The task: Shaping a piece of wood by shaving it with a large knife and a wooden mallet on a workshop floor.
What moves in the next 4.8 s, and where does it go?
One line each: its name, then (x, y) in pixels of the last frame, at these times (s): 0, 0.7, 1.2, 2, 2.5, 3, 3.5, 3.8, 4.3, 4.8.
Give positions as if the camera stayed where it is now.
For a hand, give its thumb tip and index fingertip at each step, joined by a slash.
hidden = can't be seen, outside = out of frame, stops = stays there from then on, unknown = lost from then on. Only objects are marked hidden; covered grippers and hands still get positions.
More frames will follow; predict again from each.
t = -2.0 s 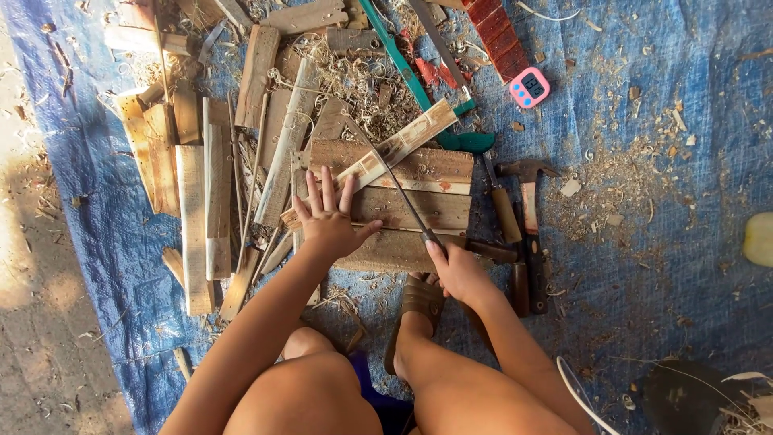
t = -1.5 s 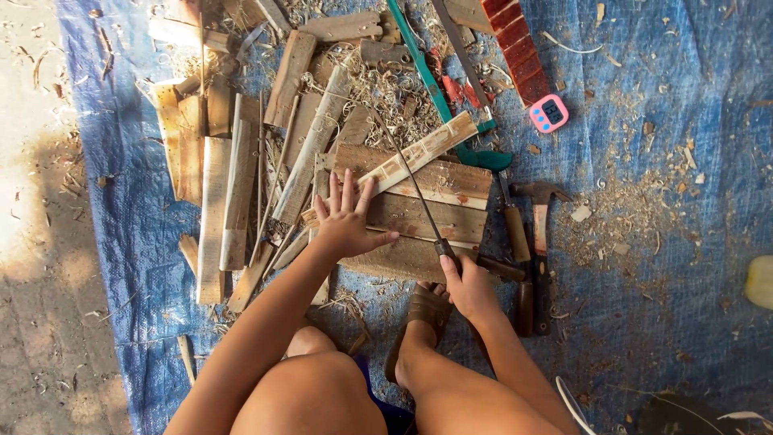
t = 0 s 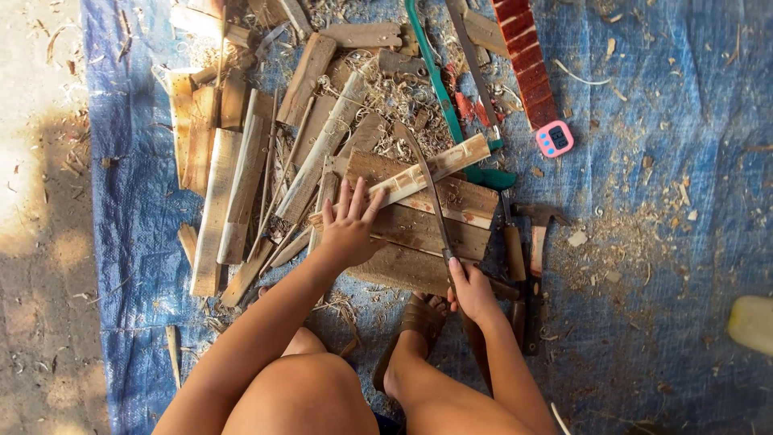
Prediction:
large curved knife: (440, 221) (450, 220) (447, 220) (450, 213) stops
pale plank with brown marks: (408, 180) (374, 186) (349, 205) (322, 202) (334, 178) (328, 176) stops
short pale wooden slat: (242, 188) (242, 188) (242, 188) (242, 188) (242, 188) (242, 188) (242, 188) (242, 188) (231, 181) (223, 155)
long grey-brown plank: (254, 169) (254, 169) (254, 169) (254, 169) (254, 169) (254, 169) (254, 169) (254, 169) (246, 158) (233, 182)
left hand: (386, 242)/(381, 187) (328, 243)/(312, 210) (293, 268)/(277, 234) (306, 277)/(294, 280) (318, 241)/(300, 242) (298, 259)/(293, 256) (257, 278)/(239, 258) (240, 282)/(228, 267) (255, 232)/(244, 217) (226, 227)/(204, 196)
right hand: (452, 259)/(447, 283) (461, 256)/(450, 279) (461, 255)/(451, 278) (464, 253)/(452, 275) stops

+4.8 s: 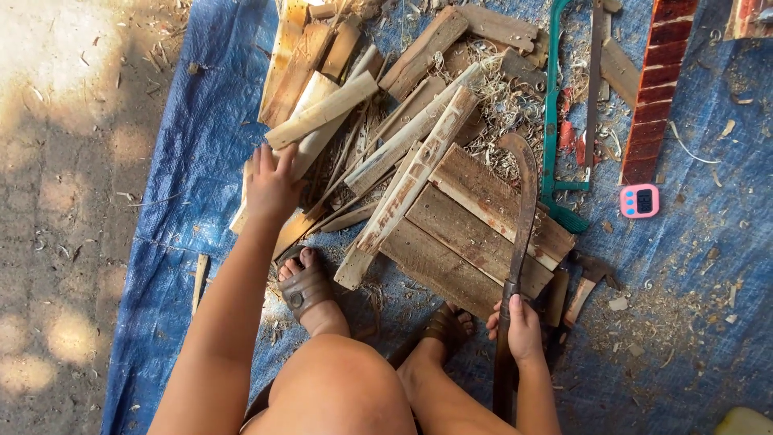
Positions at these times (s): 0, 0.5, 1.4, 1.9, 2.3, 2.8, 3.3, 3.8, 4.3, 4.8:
large curved knife: (519, 251) (520, 252) (521, 255) (517, 255) (515, 255) (531, 278) (525, 285) (520, 289) (514, 276) (500, 274)
short pale wooden slat: (321, 110) (307, 119) stops
long grey-brown plank: (316, 139) (308, 137) (300, 147) stops
narrow wooden stick: (349, 217) (349, 217) (354, 212) (340, 221) (478, 270) (541, 261) hidden hidden hidden (514, 239)
left hand: (299, 183)/(294, 146) (282, 167)/(275, 162) (336, 217)/(329, 214) (324, 245)/(312, 227) (466, 284)/(461, 259) (539, 259)/(511, 261) (497, 220)/(488, 217) (487, 232)/(483, 231) (518, 229)/(504, 217) (518, 240)/(491, 238)
right hand: (518, 297)/(497, 308) (518, 299)/(498, 311) (518, 300)/(498, 312) (519, 293)/(501, 311) (514, 293)/(498, 312) (528, 313)/(504, 330) (520, 319)/(497, 340) (520, 324)/(496, 345) (507, 315)/(488, 333) (501, 332)/(483, 345)

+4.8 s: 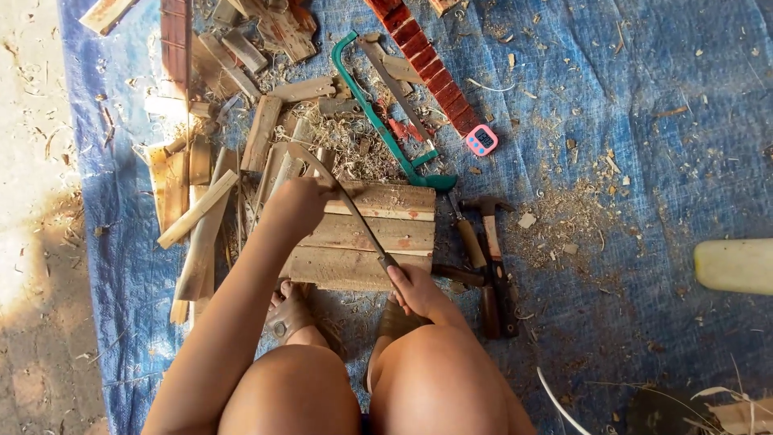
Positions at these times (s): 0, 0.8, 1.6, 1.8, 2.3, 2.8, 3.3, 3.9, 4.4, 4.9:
large curved knife: (367, 230) (360, 224) (356, 219) (373, 217) (371, 222) (357, 223) (372, 220) (376, 219) (380, 220) (389, 222)
narrow wooden stick: (327, 193) (337, 192) (336, 189) (335, 189) (334, 192) (335, 191) (359, 190) (347, 189) (358, 187) (363, 187)
left hand: (330, 193)/(321, 204) (318, 198)/(304, 208) (315, 194)/(303, 207) (316, 196)/(304, 208) (320, 198)/(303, 209) (315, 198)/(296, 214) (345, 200)/(327, 207) (345, 193)/(329, 199) (340, 201)/(323, 210) (347, 200)/(327, 208)
right hand: (392, 269)/(393, 289) (387, 258)/(391, 273) (386, 258)/(387, 274) (393, 249)/(394, 267) (392, 256)/(392, 276) (383, 257)/(389, 267) (394, 258)/(402, 263) (402, 255)/(401, 273) (403, 253)/(402, 270) (412, 254)/(415, 264)

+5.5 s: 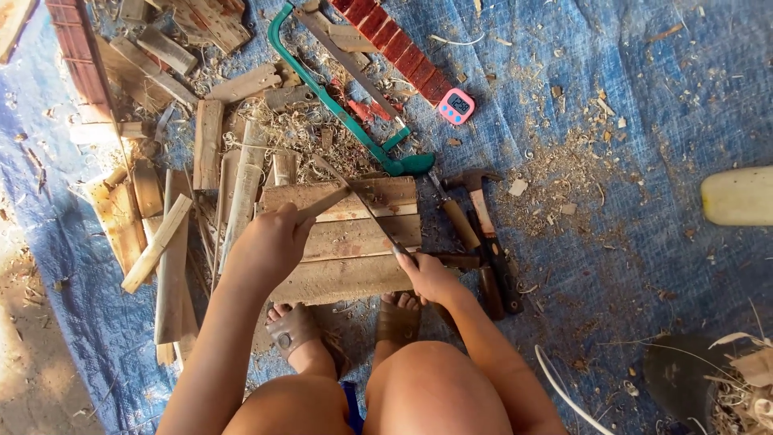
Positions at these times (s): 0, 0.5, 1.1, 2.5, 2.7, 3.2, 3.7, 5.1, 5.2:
large curved knife: (382, 227) (379, 222) (369, 235) (354, 234) (355, 231) (358, 238) (355, 237) (369, 221) (372, 220)
narrow wooden stick: (320, 205) (320, 209) (311, 209) (301, 212) (299, 214) (299, 215) (301, 214) (311, 254) (306, 261)
left hand: (313, 221)/(290, 234) (311, 225)/(291, 238) (305, 220)/(285, 239) (295, 225)/(277, 248) (285, 221)/(273, 247) (287, 222)/(277, 250) (298, 221)/(284, 246) (289, 300)/(286, 317) (291, 319)/(280, 328)
right hand: (402, 255)/(408, 263) (398, 255)/(405, 267) (391, 270)/(396, 284) (380, 267)/(391, 279) (382, 264)/(389, 284) (383, 271)/(395, 291) (388, 272)/(396, 279) (399, 262)/(400, 274) (401, 258)/(401, 271)

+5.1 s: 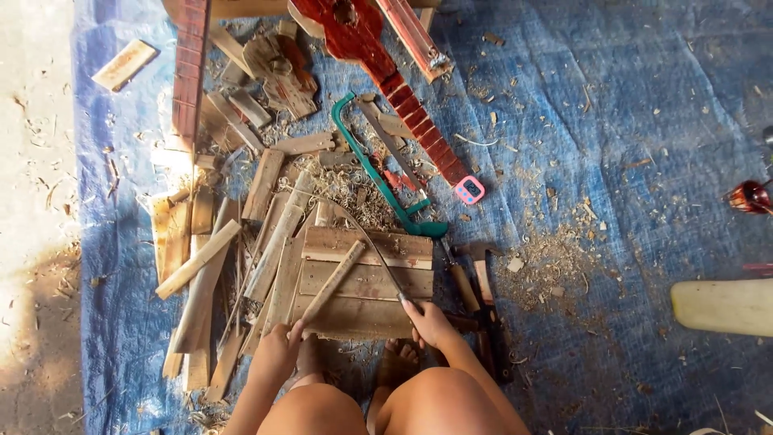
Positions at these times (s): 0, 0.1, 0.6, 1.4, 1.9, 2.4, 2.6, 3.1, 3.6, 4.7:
large curved knife: (384, 265) (387, 264) (386, 275) (385, 274) (380, 266) (391, 263) (387, 270) (362, 273) (353, 274) (366, 269)
narrow wooden stick: (332, 283) (327, 288) (327, 288) (327, 288) (327, 288) (336, 270) (336, 265) (335, 254) (339, 247) (332, 247)
left hand: (301, 325)/(292, 343) (295, 347)/(282, 356) (300, 343)/(300, 350) (305, 336)/(286, 334) (297, 334)/(288, 336) (322, 319)/(307, 313) (322, 298)/(306, 304) (333, 264)/(312, 277) (326, 262)/(303, 277) (338, 258)/(313, 273)
right hand: (406, 304)/(404, 318) (408, 301)/(405, 315) (403, 306)/(406, 326) (405, 312)/(405, 330) (399, 304)/(400, 319) (403, 297)/(408, 317) (402, 301)/(408, 312) (381, 306)/(390, 342) (381, 313)/(385, 336) (383, 303)/(385, 332)

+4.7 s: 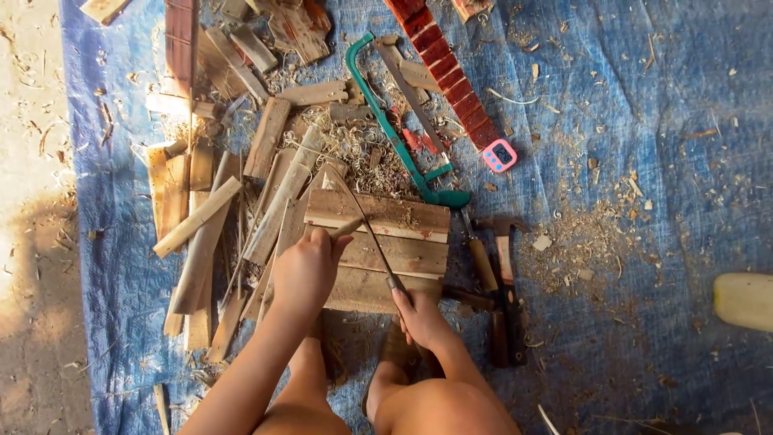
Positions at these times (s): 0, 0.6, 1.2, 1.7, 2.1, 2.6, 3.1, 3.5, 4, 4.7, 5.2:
large curved knife: (379, 249) (365, 249) (381, 241) (361, 250) (362, 249) (375, 254) (372, 255) (376, 256) (374, 261) (395, 239) (399, 239)
narrow wooden stick: (343, 230) (338, 234) (336, 232) (333, 236) (336, 237) (336, 240) (331, 236) (332, 236) (345, 238) (348, 245) (350, 244)
left hand: (349, 239)/(320, 254) (337, 244)/(309, 261) (339, 241)/(313, 257) (330, 251)/(307, 261) (332, 255)/(309, 263) (338, 258)/(314, 264) (334, 251)/(309, 260) (331, 252)/(308, 260) (325, 272)/(312, 267) (313, 291)/(303, 283) (318, 287)/(305, 276)
right hand: (397, 288)/(397, 319) (390, 292)/(399, 329) (392, 280)/(397, 300) (381, 298)/(387, 328) (389, 296)/(393, 306) (391, 298)/(399, 308) (396, 299)/(404, 306) (393, 301)/(401, 313) (394, 302)/(407, 303) (411, 282)/(415, 297) (414, 278)/(423, 286)

